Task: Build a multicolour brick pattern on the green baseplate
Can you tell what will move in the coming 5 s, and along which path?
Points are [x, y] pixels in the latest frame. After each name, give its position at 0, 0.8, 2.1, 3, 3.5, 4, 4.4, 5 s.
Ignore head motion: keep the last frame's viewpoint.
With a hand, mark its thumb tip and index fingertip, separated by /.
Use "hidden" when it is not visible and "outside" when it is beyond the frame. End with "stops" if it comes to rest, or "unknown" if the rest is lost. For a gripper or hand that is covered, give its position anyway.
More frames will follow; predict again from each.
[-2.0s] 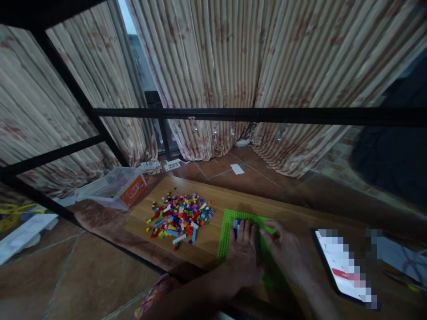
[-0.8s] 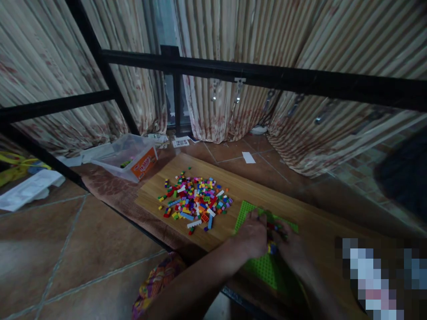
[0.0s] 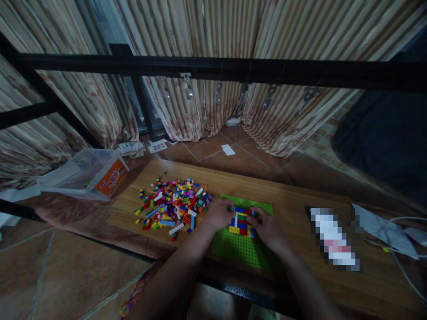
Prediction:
small red and teal brick piece: hidden hidden hidden hidden hidden hidden [226, 197] [237, 202]
left hand: [234, 215]/[236, 208] [235, 212]/[236, 208] [244, 196]/[252, 193] [232, 195]/[239, 186] [219, 189]/[227, 181] [204, 183]/[210, 176] [225, 197]/[228, 203] [241, 205]/[235, 211]
right hand: [249, 216]/[249, 211] [239, 211]/[251, 211] [196, 241]/[189, 238] [167, 230]/[163, 227] [144, 235]/[143, 228] [211, 198]/[206, 206] [229, 194]/[228, 203] [241, 200]/[239, 211]

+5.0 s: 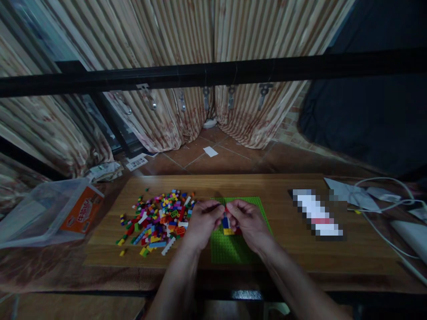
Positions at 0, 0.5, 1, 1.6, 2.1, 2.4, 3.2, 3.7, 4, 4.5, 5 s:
small yellow and green brick piece: hidden hidden hidden hidden hidden hidden hidden hidden hidden [207, 206] [216, 205]
left hand: [228, 207]/[224, 215] [226, 203]/[226, 208] [229, 206]/[227, 213] [179, 208]/[177, 217] [164, 220]/[168, 222] [164, 219]/[169, 218] [161, 198]/[170, 196] [145, 198]/[152, 195] [158, 197]/[162, 195] [205, 203]/[206, 205] [218, 204]/[218, 210]
right hand: [227, 203]/[229, 214] [231, 200]/[228, 204] [227, 204]/[229, 209] [204, 216]/[208, 221] [183, 214]/[179, 213] [183, 211]/[180, 210] [145, 206]/[143, 211] [142, 204]/[139, 202] [163, 200]/[162, 201] [211, 206]/[212, 203] [218, 202]/[220, 210]

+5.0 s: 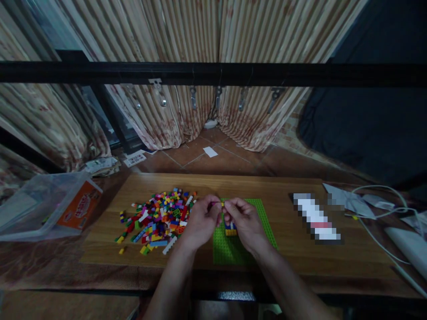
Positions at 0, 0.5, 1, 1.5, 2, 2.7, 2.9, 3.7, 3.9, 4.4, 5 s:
left hand: [223, 204]/[223, 210] [224, 204]/[225, 204] [225, 208]/[224, 211] [226, 208]/[224, 212] [194, 213]/[197, 217] [158, 219]/[165, 216] [151, 216]/[159, 216] [145, 200]/[149, 205] [147, 200]/[151, 205] [147, 196]/[152, 200] [148, 199]/[149, 204]
right hand: [225, 202]/[225, 211] [230, 202]/[228, 205] [228, 206]/[228, 212] [224, 208]/[223, 214] [214, 219]/[215, 221] [172, 209]/[164, 210] [166, 210]/[160, 210] [155, 200]/[151, 202] [146, 204]/[146, 203] [152, 198]/[155, 196] [141, 202]/[150, 205]

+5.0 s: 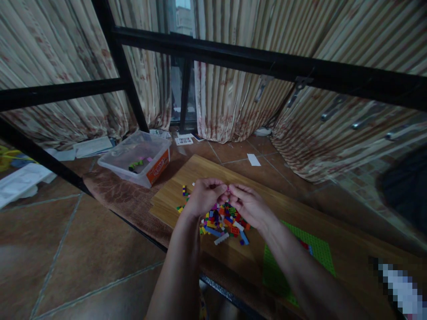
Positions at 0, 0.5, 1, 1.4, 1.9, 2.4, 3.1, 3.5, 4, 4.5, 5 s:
pile of multicolour bricks: [216, 217] [216, 217] [216, 217] [218, 212] [215, 211] [221, 210] stops
left hand: [231, 187]/[229, 192] [213, 203]/[220, 206] [178, 168]/[182, 171] [162, 166]/[164, 167] [171, 166]/[171, 166] [249, 185]/[246, 185] [281, 229]/[284, 230] [288, 230]/[286, 237] stops
right hand: [229, 188]/[229, 193] [222, 195]/[217, 195] [215, 195]/[211, 195] [194, 207]/[193, 203] [200, 205]/[199, 204] [290, 240]/[285, 230] [293, 236]/[284, 229] [292, 237]/[283, 229] [295, 236]/[289, 226] [299, 234]/[290, 233] [295, 235]/[288, 234]

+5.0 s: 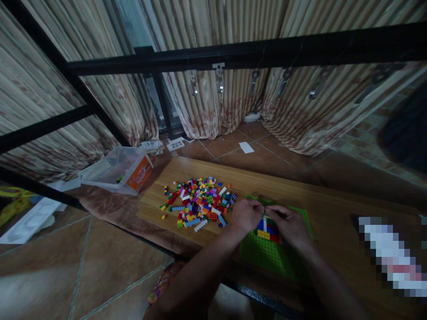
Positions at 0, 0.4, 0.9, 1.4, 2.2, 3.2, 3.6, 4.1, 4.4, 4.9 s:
green baseplate with brick pattern: [276, 237] [276, 237] [276, 237] [276, 237] [276, 237] [276, 237] [278, 236] [282, 229] [295, 229] [280, 233]
left hand: [260, 207]/[265, 211] [263, 208]/[264, 211] [261, 210]/[262, 211] [261, 211]/[260, 211] [260, 210]/[261, 204] [247, 200]/[251, 195] [248, 197]/[251, 195] [245, 185]/[246, 182] [246, 183]/[246, 181] [232, 177]/[233, 175]
right hand: [267, 210]/[264, 211] [268, 210]/[265, 210] [268, 210]/[264, 209] [268, 209]/[262, 207] [270, 212]/[262, 206] [289, 214]/[282, 203] [277, 229]/[277, 206] [287, 239]/[294, 201] [303, 243]/[312, 200] [281, 237]/[278, 205]

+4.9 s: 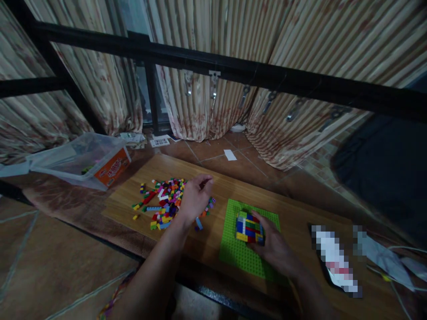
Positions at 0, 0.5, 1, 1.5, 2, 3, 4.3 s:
pile of multicolour bricks: [168, 203] [168, 203] [168, 203] [177, 203] [179, 201] [186, 201] [180, 201]
left hand: [214, 182]/[216, 180] [194, 171]/[194, 168] [155, 159]/[157, 159] [83, 161]/[86, 160] [83, 165]/[84, 162] [76, 166]/[79, 164] [105, 160]/[104, 159]
right hand: [251, 242]/[252, 212] [235, 229]/[234, 217] [184, 240]/[175, 234] [130, 223]/[126, 212] [159, 215]/[155, 216] [143, 197]/[147, 191] [171, 204]/[167, 200]

